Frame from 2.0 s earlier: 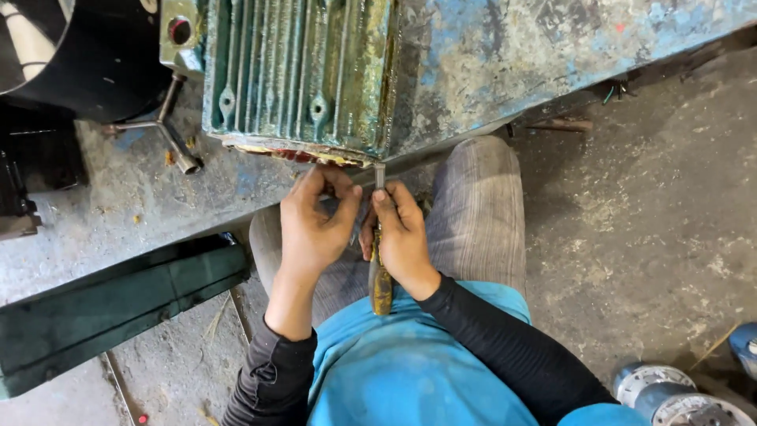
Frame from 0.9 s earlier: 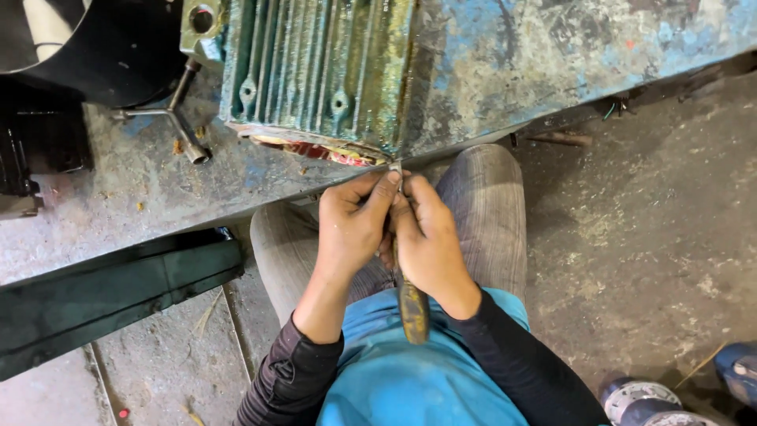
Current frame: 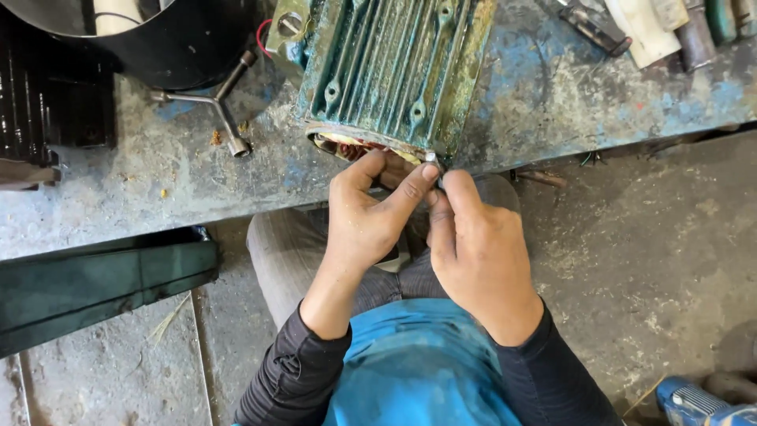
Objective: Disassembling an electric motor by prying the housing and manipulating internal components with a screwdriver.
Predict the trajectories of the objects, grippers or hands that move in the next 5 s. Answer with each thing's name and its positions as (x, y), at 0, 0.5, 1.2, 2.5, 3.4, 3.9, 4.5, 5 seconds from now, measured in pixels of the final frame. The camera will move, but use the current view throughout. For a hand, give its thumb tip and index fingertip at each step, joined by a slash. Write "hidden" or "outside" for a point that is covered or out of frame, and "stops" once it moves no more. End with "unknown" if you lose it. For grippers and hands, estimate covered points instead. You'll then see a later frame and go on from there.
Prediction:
teal finned motor housing: (393, 71) (400, 72) (401, 74) (405, 77) (410, 78) (404, 74) (384, 72) (401, 69)
chisel with yellow and black handle: (440, 180) (444, 174) (459, 187) (458, 189) (465, 184) (435, 168) (400, 154) (458, 173)
left hand: (440, 171)/(426, 173) (428, 186)/(429, 167) (441, 191)/(432, 163) (452, 188)/(439, 148) (453, 188)/(440, 155) (429, 176)/(436, 172) (390, 159)/(395, 188) (434, 175)/(440, 150)
right hand: (440, 196)/(441, 207) (450, 197)/(451, 203) (456, 207)/(460, 204) (461, 202)/(449, 209) (469, 202)/(470, 212) (438, 191)/(440, 200) (402, 185)/(419, 187) (468, 184)/(478, 209)

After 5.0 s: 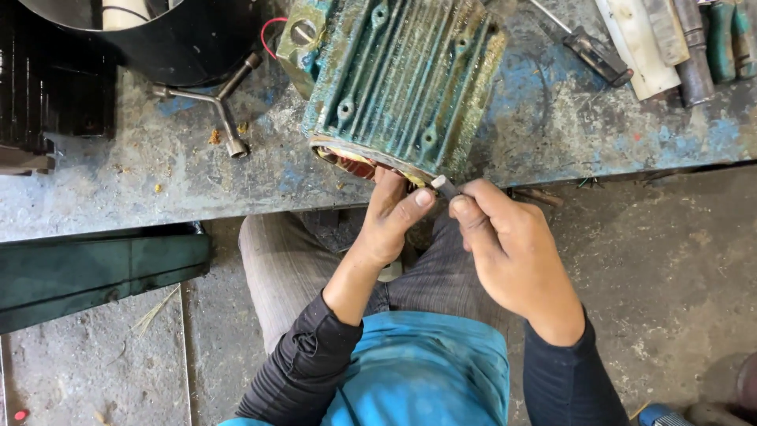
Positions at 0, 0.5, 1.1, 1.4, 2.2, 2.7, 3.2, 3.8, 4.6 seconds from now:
chisel with yellow and black handle: (451, 193) (443, 192) (442, 188) (433, 186) (440, 309) (480, 231) (490, 224) (488, 219) (458, 221)
left hand: (428, 191)/(436, 166) (437, 199)/(433, 201) (431, 198)/(433, 206) (421, 194)/(422, 213) (415, 248)/(399, 277) (415, 189)/(378, 218) (403, 181)/(401, 209) (408, 175)/(407, 203) (399, 169)/(408, 187)
right hand: (459, 204)/(468, 230) (448, 199)/(460, 228) (446, 203)/(458, 227) (435, 196)/(441, 229) (445, 343)/(449, 302) (524, 283)/(517, 225) (545, 264)/(524, 208) (546, 252)/(527, 193) (510, 274)/(487, 202)

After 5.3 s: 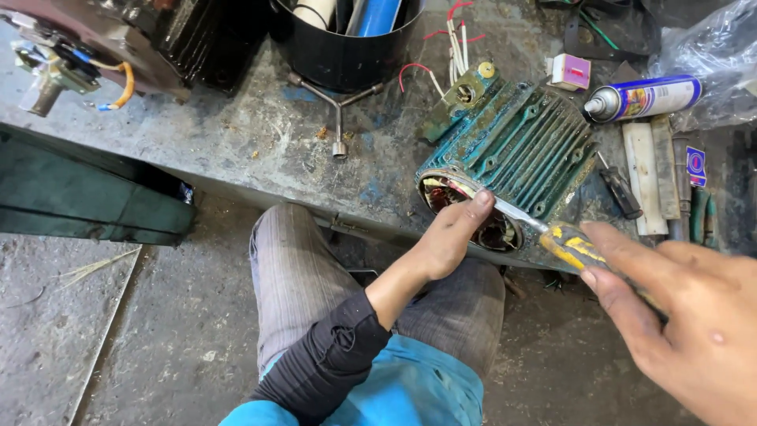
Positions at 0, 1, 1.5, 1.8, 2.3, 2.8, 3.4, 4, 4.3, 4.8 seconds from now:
teal finned motor housing: (506, 157) (502, 155) (503, 151) (500, 155) (495, 156) (502, 155) (509, 161) (546, 187) (565, 206) (561, 209)
chisel with yellow and black handle: (554, 237) (502, 194) (485, 178) (488, 177) (492, 184) (555, 242) (622, 388) (607, 356) (610, 361) (573, 355)
left hand: (487, 199)/(465, 226) (441, 173)/(503, 192) (457, 182)/(506, 205) (482, 219)/(508, 213) (510, 230)/(513, 213) (456, 217)/(471, 207) (480, 156)/(500, 155) (536, 208)/(540, 181) (591, 285)/(573, 273) (592, 296)/(576, 284)
right hand: (596, 271)/(589, 221) (533, 207)/(543, 193) (511, 179)/(543, 193) (516, 169)/(539, 179) (523, 182)/(569, 226) (601, 276)/(597, 256) (651, 420)/(642, 400) (612, 382)/(587, 354) (605, 394)/(596, 357) (579, 392)/(595, 362)

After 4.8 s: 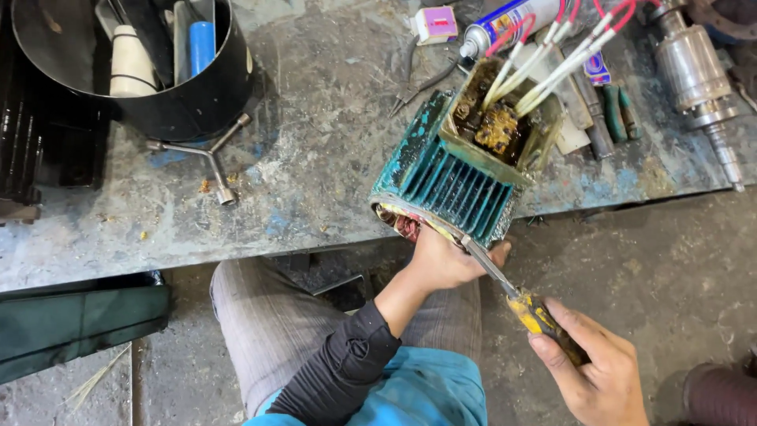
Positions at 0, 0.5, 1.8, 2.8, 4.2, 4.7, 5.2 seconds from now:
teal finned motor housing: (459, 169) (455, 171) (454, 169) (451, 173) (461, 177) (434, 189) (452, 163)
chisel with yellow and black handle: (523, 305) (529, 314) (510, 300) (498, 277) hidden hidden (539, 266)
left hand: (509, 247)/(492, 240) (478, 289)/(487, 224) (479, 233)/(449, 258) (461, 223)/(444, 247) (480, 230)/(475, 251) (465, 218)/(454, 247) (477, 227)/(484, 225)
right hand: (537, 341)/(546, 304) (545, 348)/(558, 313) (528, 333)/(537, 291) (524, 330)/(534, 276) unknown

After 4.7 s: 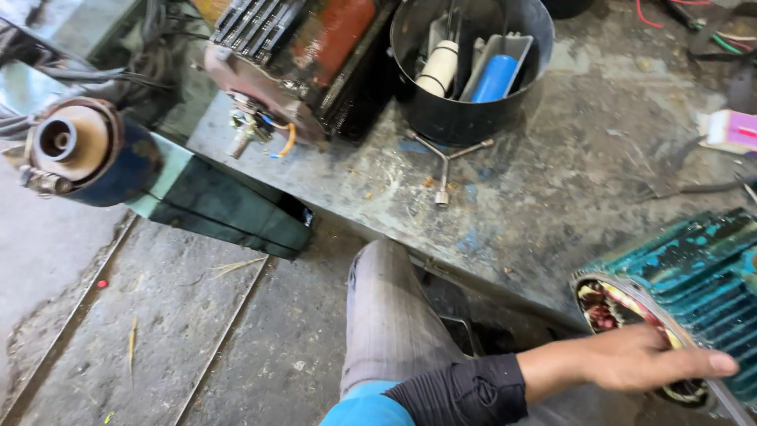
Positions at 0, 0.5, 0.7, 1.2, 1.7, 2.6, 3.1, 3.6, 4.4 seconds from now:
teal finned motor housing: (680, 302) (708, 285) (706, 297) (707, 294) (707, 291) (704, 285) (705, 280) (624, 244) (652, 210)
chisel with yellow and black handle: hidden outside outside outside (736, 396) (694, 337) outside outside (716, 360)
left hand: (723, 355)/(661, 371) (716, 369)/(710, 370) (707, 369)/(668, 378) (696, 366)/(688, 388) (696, 381)/(710, 371) (707, 398)/(720, 369) (718, 405)/(673, 367) (600, 286)/(656, 330) (599, 201)/(599, 197)

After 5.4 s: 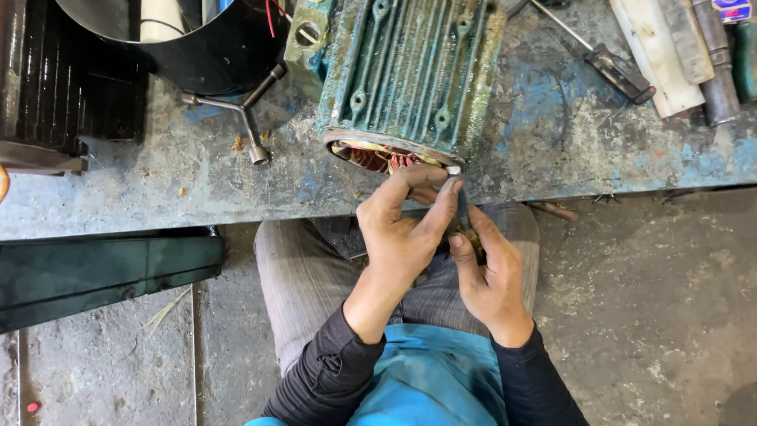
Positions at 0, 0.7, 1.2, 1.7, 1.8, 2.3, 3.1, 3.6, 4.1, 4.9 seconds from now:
chisel with yellow and black handle: (465, 225) (466, 220) (472, 210) (454, 213) (448, 210) (427, 198) (419, 221) (405, 219) (385, 212) (368, 229)
left hand: (462, 180)/(447, 174) (449, 175)/(439, 170) (444, 176)/(439, 176) (446, 182)/(437, 185) (433, 177)/(430, 184) (404, 165)/(405, 190) (368, 159)/(386, 181) (361, 160)/(376, 192) (347, 155)/(361, 186) (346, 179)/(347, 199)
right hand: (457, 232)/(460, 207) (452, 232)/(458, 204) (469, 243)/(479, 207) (455, 242)/(462, 202) (451, 239)/(456, 201) (443, 235)/(445, 195) (444, 274)/(444, 206) (432, 261)/(421, 209) (405, 255)/(393, 199) (374, 261)/(379, 217)

